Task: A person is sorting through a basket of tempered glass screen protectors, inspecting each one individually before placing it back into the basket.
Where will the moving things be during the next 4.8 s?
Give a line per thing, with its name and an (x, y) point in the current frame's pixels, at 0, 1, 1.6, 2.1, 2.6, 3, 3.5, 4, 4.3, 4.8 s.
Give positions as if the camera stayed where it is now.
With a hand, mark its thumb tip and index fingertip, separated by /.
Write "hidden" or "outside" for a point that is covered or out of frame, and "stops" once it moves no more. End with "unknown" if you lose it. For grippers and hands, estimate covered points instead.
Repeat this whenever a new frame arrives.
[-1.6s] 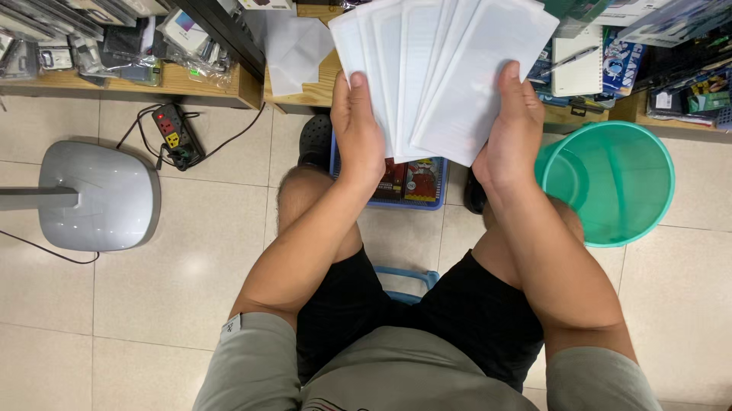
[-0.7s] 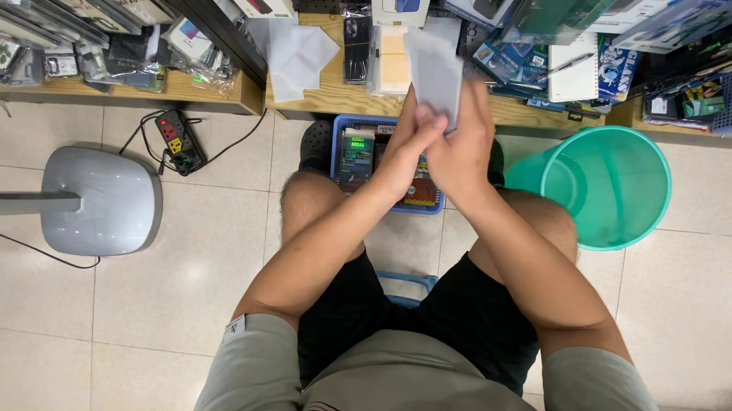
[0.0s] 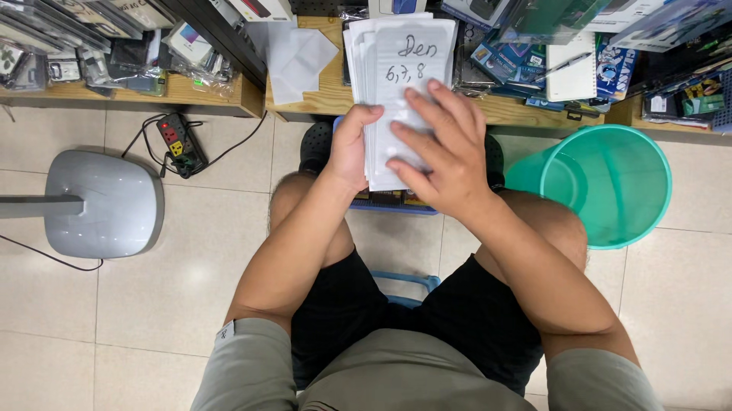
stack of white-sleeved screen protectors: (364, 86) (361, 101) (394, 93) (389, 169) (397, 193) stops
white sleeve marked 'Den 6,7,8': (412, 105) (413, 135) (456, 99) (485, 69) (473, 57) (419, 89) (396, 103) (404, 122) (407, 133) (467, 206)
Weva tempered glass screen protector: hidden hidden hidden hidden hidden hidden (390, 33) (401, 57) (410, 61) (502, 136)
left hand: (378, 111)/(404, 89) (359, 106)/(361, 89) (380, 75)/(373, 59) (386, 172)/(380, 173) (407, 128)/(402, 122) (384, 52)/(457, 57) (346, 78)/(440, 84) (352, 91)/(438, 97) (358, 95)/(443, 103) (436, 158)/(513, 189)
right hand: (388, 164)/(392, 127) (423, 137)/(413, 120) (466, 110)/(459, 91) (506, 56)/(500, 70) (492, 50)/(481, 52) (429, 94)/(417, 81) (401, 145)/(397, 138) (403, 171)/(397, 150) (471, 132)/(464, 117) (587, 114)/(520, 72)

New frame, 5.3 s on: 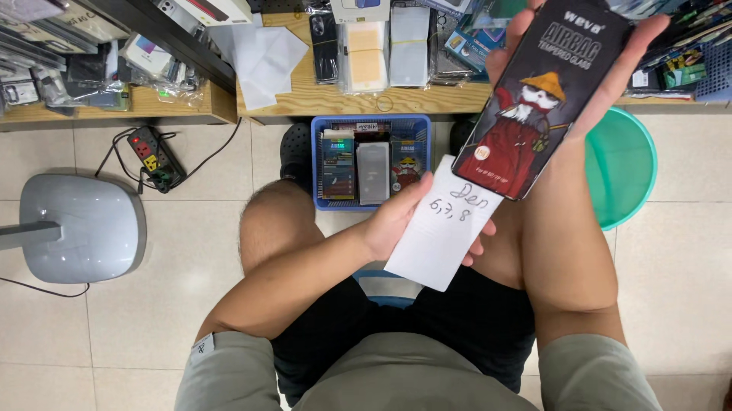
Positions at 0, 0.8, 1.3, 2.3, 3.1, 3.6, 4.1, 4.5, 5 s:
white sleeve marked 'Den 6,7,8': (444, 224) (473, 158) (381, 129) (344, 223) (340, 223) (362, 240) (359, 238) (358, 237) (346, 224)
Weva tempered glass screen protector: (538, 97) (425, 179) (413, 174) (365, 140) (361, 137) (404, 169) (399, 163) (397, 161) (356, 138)
left hand: (430, 174)/(490, 209) (384, 142)/(466, 168) (369, 150)/(448, 158) (315, 114)/(391, 113) (311, 112)/(392, 125) (371, 146)/(429, 148) (363, 140)/(423, 128) (362, 139)/(421, 137) (307, 115)/(379, 102)
right hand: (664, 23)/outside (478, 117)/(430, 101) (461, 179)/(449, 90) (398, 217)/(367, 150) (394, 228)/(360, 164) (413, 191)/(397, 98) (406, 189)/(391, 97) (411, 182)/(384, 103) (359, 244)/(328, 178)

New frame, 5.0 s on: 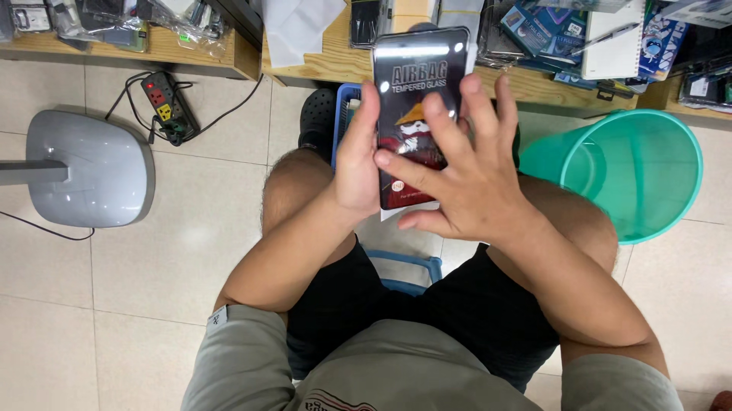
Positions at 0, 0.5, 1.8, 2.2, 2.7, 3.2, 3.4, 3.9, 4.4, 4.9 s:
white sleeve marked 'Den 6,7,8': (391, 213) (378, 200) (507, 99) (393, 221) (395, 223) (394, 221) (393, 220) (372, 201) (389, 185) (414, 120)
Weva tempered glass screen protector: (417, 119) (388, 100) (445, 139) (449, 147) (444, 143) (441, 140) (441, 138) (390, 98) (382, 89) (462, 103)
left hand: (366, 84)/(452, 79) (325, 65)/(434, 79) (401, 106)/(467, 109) (412, 117)/(480, 129) (407, 117)/(470, 123) (403, 112)/(473, 123) (407, 107)/(460, 94) (332, 63)/(424, 78) (327, 53)/(419, 51) (393, 81)/(450, 64)
right hand: (401, 236)/(379, 160) (404, 245)/(378, 181) (474, 191)/(469, 101) (483, 172)/(499, 66) (479, 158)/(488, 59) (473, 157)/(516, 46) (439, 180)/(448, 82) (385, 250)/(359, 186) (444, 189)/(461, 106) (428, 142)/(520, 57)

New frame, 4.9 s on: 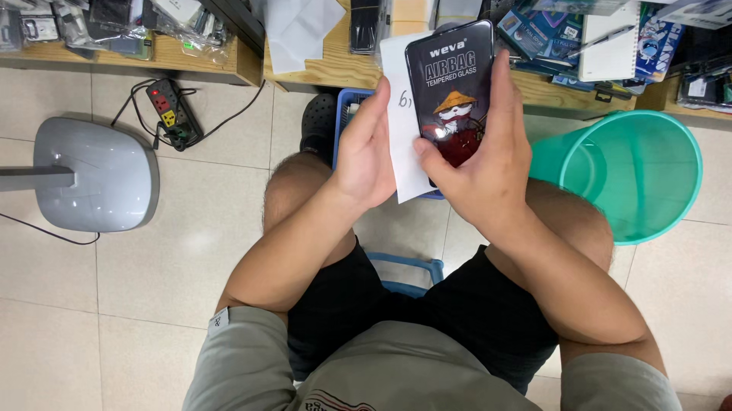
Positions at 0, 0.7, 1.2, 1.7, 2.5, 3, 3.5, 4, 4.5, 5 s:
white sleeve marked 'Den 6,7,8': (406, 120) (401, 109) (404, 107) (407, 107) (413, 106) (419, 98) (418, 100) (428, 105) stops
Weva tempered glass screen protector: (453, 103) (450, 108) (455, 107) (459, 103) (469, 95) (529, 86) (603, 71) (608, 116) (586, 78) (577, 76)
left hand: (386, 81)/(441, 65) (389, 90)/(433, 67) (390, 91)/(431, 65) (402, 99)/(437, 74) (394, 84)/(438, 60) (381, 70)/(414, 61) (383, 69)/(407, 66) (398, 76)/(419, 71) (404, 77)/(425, 70) (403, 76)/(425, 68)
right hand: (421, 141)/(508, 57) (405, 142)/(501, 65) (409, 137)/(509, 62) (411, 134)/(513, 60) (420, 126)/(528, 54) (528, 119)/(530, 25) (668, 89)/(574, 47) (645, 136)/(568, 54) (643, 92)/(545, 62) (635, 94)/(521, 49)

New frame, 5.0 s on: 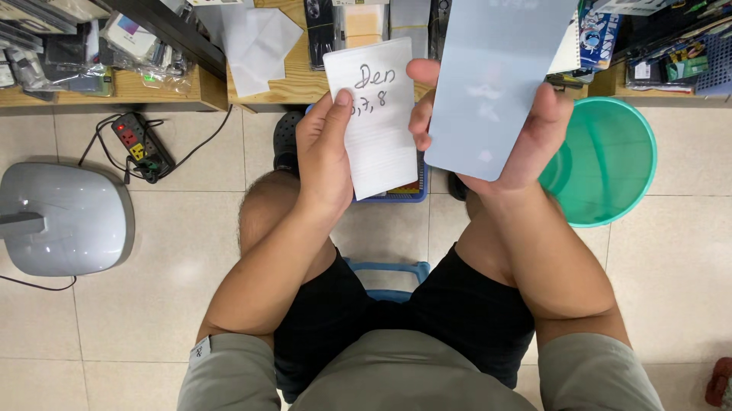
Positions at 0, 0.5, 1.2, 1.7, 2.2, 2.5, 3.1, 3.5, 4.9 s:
white sleeve marked 'Den 6,7,8': (377, 118) (378, 119) (380, 120) (382, 120) (383, 121) (383, 124) (377, 90) (405, 115) (406, 142)
Weva tempered glass screen protector: (496, 80) (484, 93) (490, 127) (480, 144) (469, 117) (462, 112) (499, 90) (524, 67) (497, 78)
left hand: (344, 93)/(366, 84) (345, 94)/(367, 88) (346, 95)/(372, 90) (349, 95)/(373, 91) (351, 97)/(373, 97) (357, 99)/(366, 118) (371, 106)/(367, 104) (402, 127)/(391, 134) (418, 141)/(411, 142)
right hand: (546, 92)/(445, 59) (521, 105)/(453, 35) (565, 73)/(470, 24) (562, 102)/(453, 64) (548, 69)/(450, 28) (530, 55)/(444, 30) (564, 69)/(511, 22) (593, 37)/(590, 3) (507, 49)/(567, 9)

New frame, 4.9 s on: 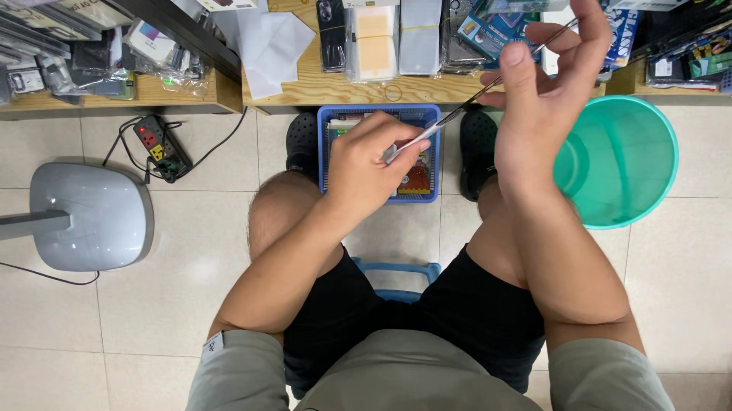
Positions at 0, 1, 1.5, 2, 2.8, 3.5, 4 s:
white sleeve marked 'Den 6,7,8': (412, 140) (425, 170) (417, 163) (351, 105) (379, 81) (398, 77) (425, 151)
Weva tempered glass screen protector: (503, 75) (459, 94) (431, 98) hidden hidden hidden hidden
left hand: (424, 140)/(417, 141) (424, 144)/(418, 154) (415, 131)/(415, 135) (322, 73)/(327, 86) (373, 103)/(368, 98) (366, 110)/(354, 81) (352, 115)/(350, 104)
right hand: (513, 46)/(574, 5) (523, 68)/(496, 45) (469, 86)/(448, 69) (376, 166)/(380, 114) (386, 131)/(389, 113) (414, 89)/(412, 87) (438, 153)/(434, 167)

